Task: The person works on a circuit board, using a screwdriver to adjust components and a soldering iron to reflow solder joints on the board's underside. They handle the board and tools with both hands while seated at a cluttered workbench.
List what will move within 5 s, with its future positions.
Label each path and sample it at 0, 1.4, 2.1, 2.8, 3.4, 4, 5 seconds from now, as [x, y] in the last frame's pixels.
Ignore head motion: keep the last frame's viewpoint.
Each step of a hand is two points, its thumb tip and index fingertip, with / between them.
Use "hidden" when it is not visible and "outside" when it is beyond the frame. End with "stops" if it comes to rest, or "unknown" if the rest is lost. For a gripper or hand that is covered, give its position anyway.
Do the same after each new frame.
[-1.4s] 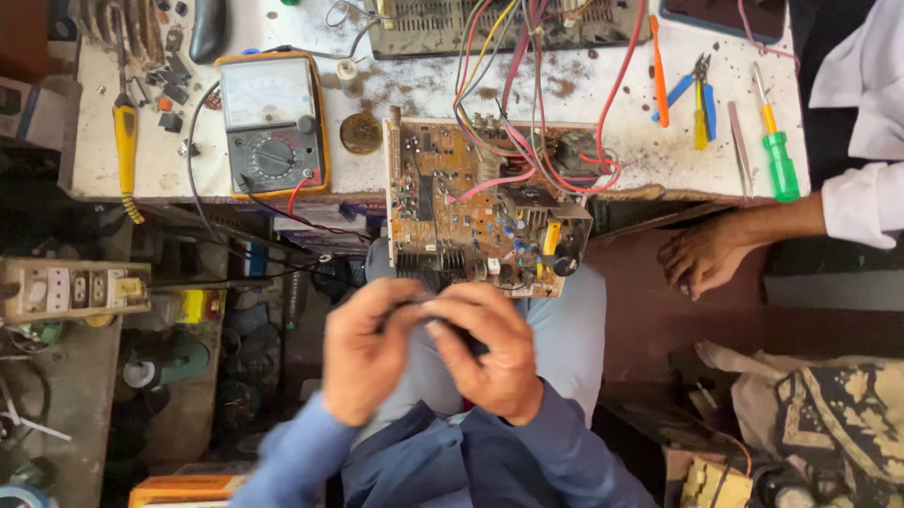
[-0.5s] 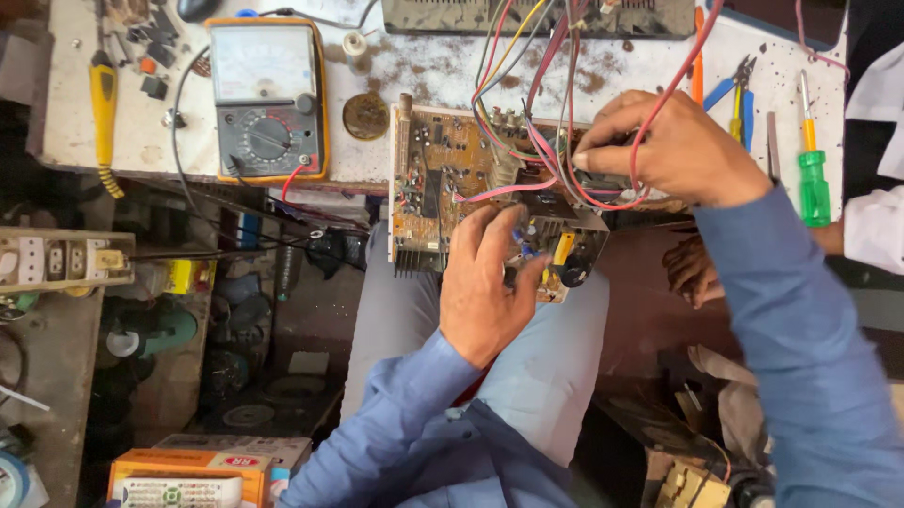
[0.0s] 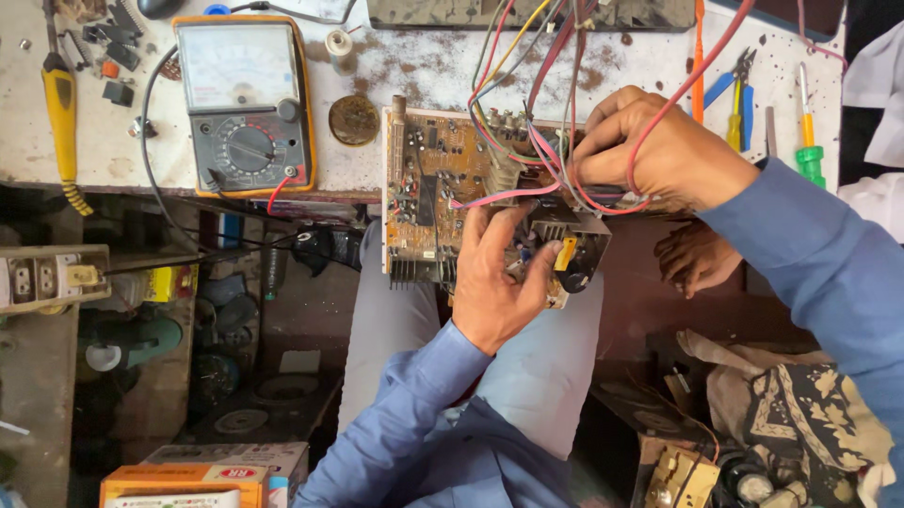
left hand: [552, 248]/[530, 205] [566, 242]/[553, 174] [562, 244]/[546, 194] [561, 242]/[544, 198] [561, 241]/[542, 201] [560, 241]/[545, 199] [561, 246]/[553, 207]
right hand: [581, 179]/[574, 168] [575, 189]/[579, 182] [571, 195]/[570, 179] [559, 206]/[562, 180] [559, 202]/[562, 180] [568, 210]/[567, 185] [575, 208]/[568, 190]

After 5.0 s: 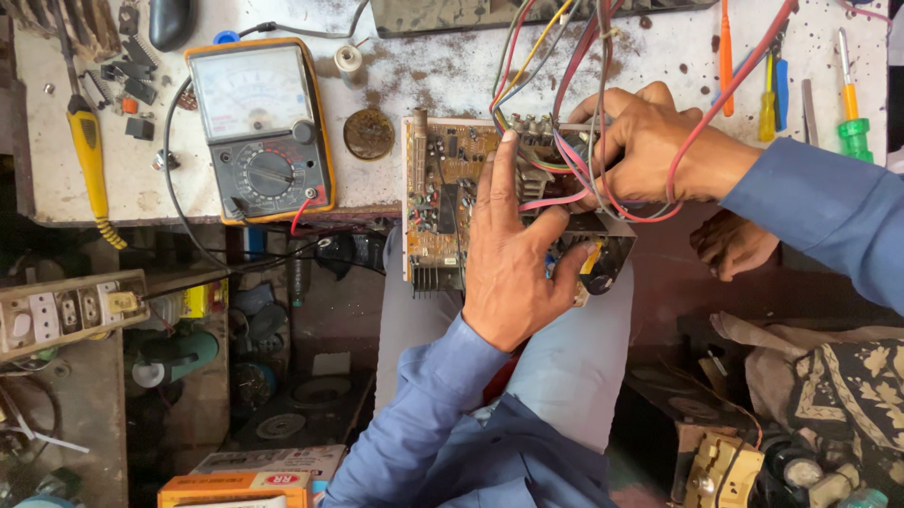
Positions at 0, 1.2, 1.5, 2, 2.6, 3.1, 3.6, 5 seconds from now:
left hand: [585, 252]/[574, 213] [586, 250]/[582, 192] [587, 254]/[580, 197] [585, 254]/[576, 204] [588, 254]/[579, 204] [584, 253]/[578, 204] [584, 253]/[581, 197] [573, 259]/[571, 208]
right hand: [596, 206]/[587, 188] [584, 207]/[587, 186] [587, 199]/[589, 187] [592, 195]/[592, 185] [596, 198]/[584, 187] [764, 138]/[749, 130] [615, 256]/[599, 217] [582, 224]/[636, 127]

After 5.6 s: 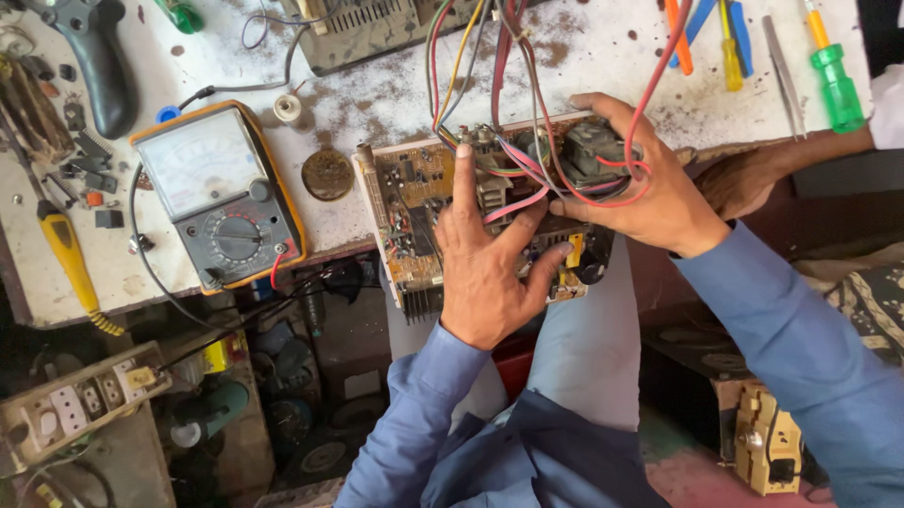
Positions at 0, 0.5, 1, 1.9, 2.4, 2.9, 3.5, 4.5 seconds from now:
green-handled screwdriver: [828, 63] [828, 63] [828, 63] [828, 63] [831, 48] [733, 51] [584, 56] [568, 58]
right hand: [556, 217]/[578, 105] [550, 208]/[574, 98] [550, 200]/[571, 100] [797, 150]/[815, 122] [864, 106]/[877, 109] unknown

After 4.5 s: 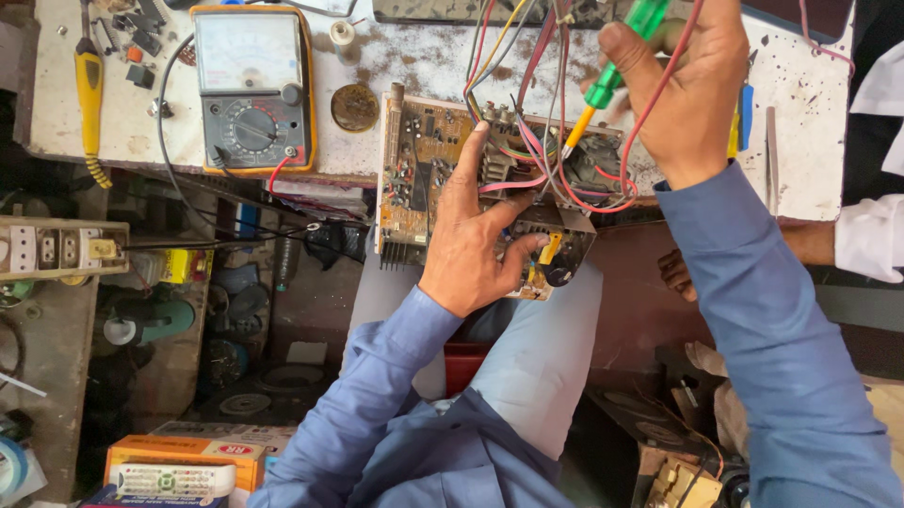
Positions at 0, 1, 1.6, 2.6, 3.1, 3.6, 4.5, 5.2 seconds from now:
green-handled screwdriver: [605, 85] hidden [589, 87] [586, 88] stops
left hand: [541, 244]/[536, 191] [538, 241]/[531, 193] [537, 241]/[532, 194] [537, 242]/[531, 193] [539, 241]/[532, 192] [541, 239]/[531, 191] [547, 253]/[536, 192] [524, 232]/[533, 180]

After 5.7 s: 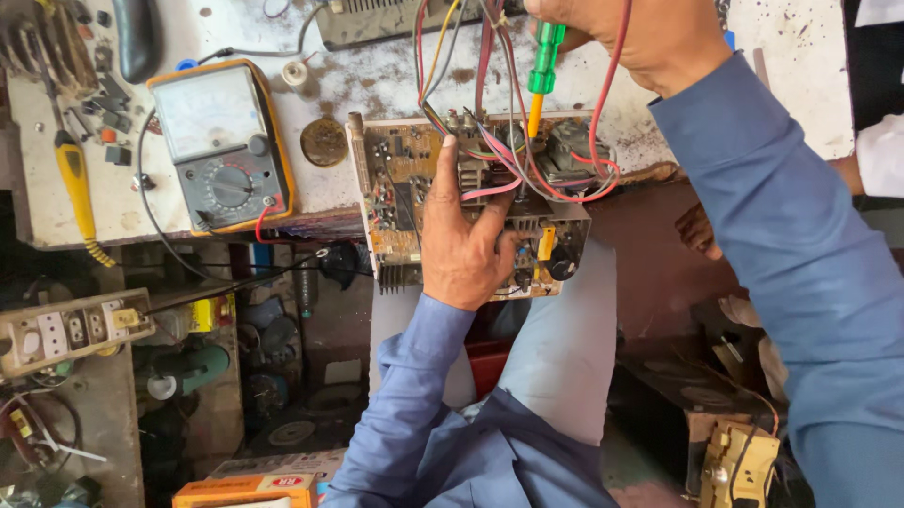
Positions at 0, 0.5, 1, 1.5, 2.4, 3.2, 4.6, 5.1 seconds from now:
circuit board: [473, 206] [475, 203] [473, 192] [475, 215] [486, 271] [504, 299] [487, 150] [504, 155]
green-handled screwdriver: [542, 76] [545, 75] [543, 72] [712, 5] [790, 140] [781, 114] stops
left hand: [502, 233]/[510, 182] [514, 232]/[511, 181] [499, 229]/[512, 178] [513, 232]/[504, 181] [591, 253]/[488, 240] [410, 357]/[436, 273] [382, 174]/[374, 136] [364, 138]/[361, 112]
right hand: [545, 8]/[551, 3] outside outside outside [828, 198]/[868, 187] [599, 278]/[586, 242] [571, 199]/[596, 166] [598, 225]/[610, 197]

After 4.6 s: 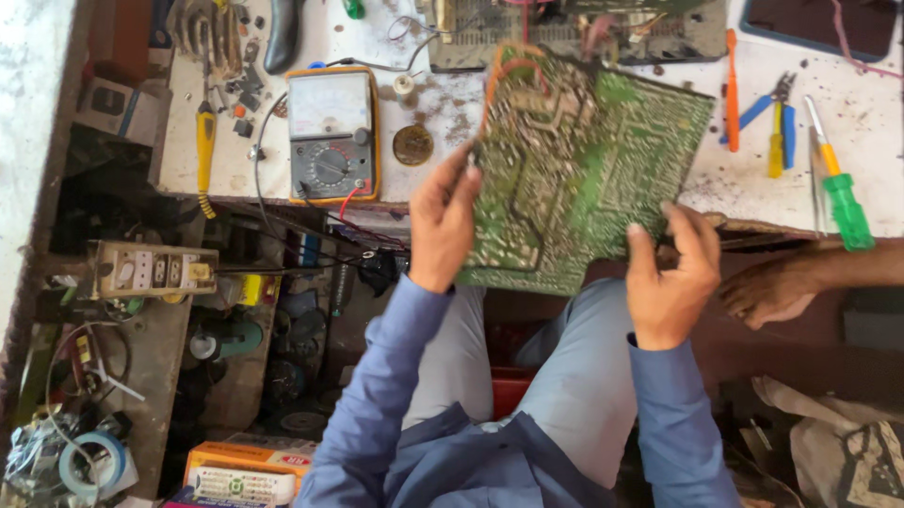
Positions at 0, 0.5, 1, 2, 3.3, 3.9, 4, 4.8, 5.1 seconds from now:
circuit board: [579, 169] [590, 175] [579, 161] [550, 168] stops
small yellow screwdriver: [775, 145] [775, 145] [775, 145] [750, 156] [490, 249] [484, 251] [485, 252] [510, 263] [591, 224]
round tin of soldering flux: [412, 145] [412, 145] [412, 145] [412, 145] [456, 222] [465, 233] [466, 232] [467, 240] [433, 235]
left hand: [477, 178]/[476, 147] [470, 146]/[470, 126] [475, 161]/[468, 131] [425, 206]/[403, 176] [463, 245]/[415, 204] [466, 257]/[419, 217] [467, 258]/[420, 218] [471, 264]/[427, 224] [449, 254]/[407, 216]
right hand: [635, 230]/[663, 205] [658, 255]/[673, 231] [676, 229]/[691, 205] [759, 186]/[759, 177] [498, 252]/[505, 240] [497, 260]/[500, 245] [494, 259]/[500, 245] [518, 271]/[522, 256] [599, 239]/[603, 216]

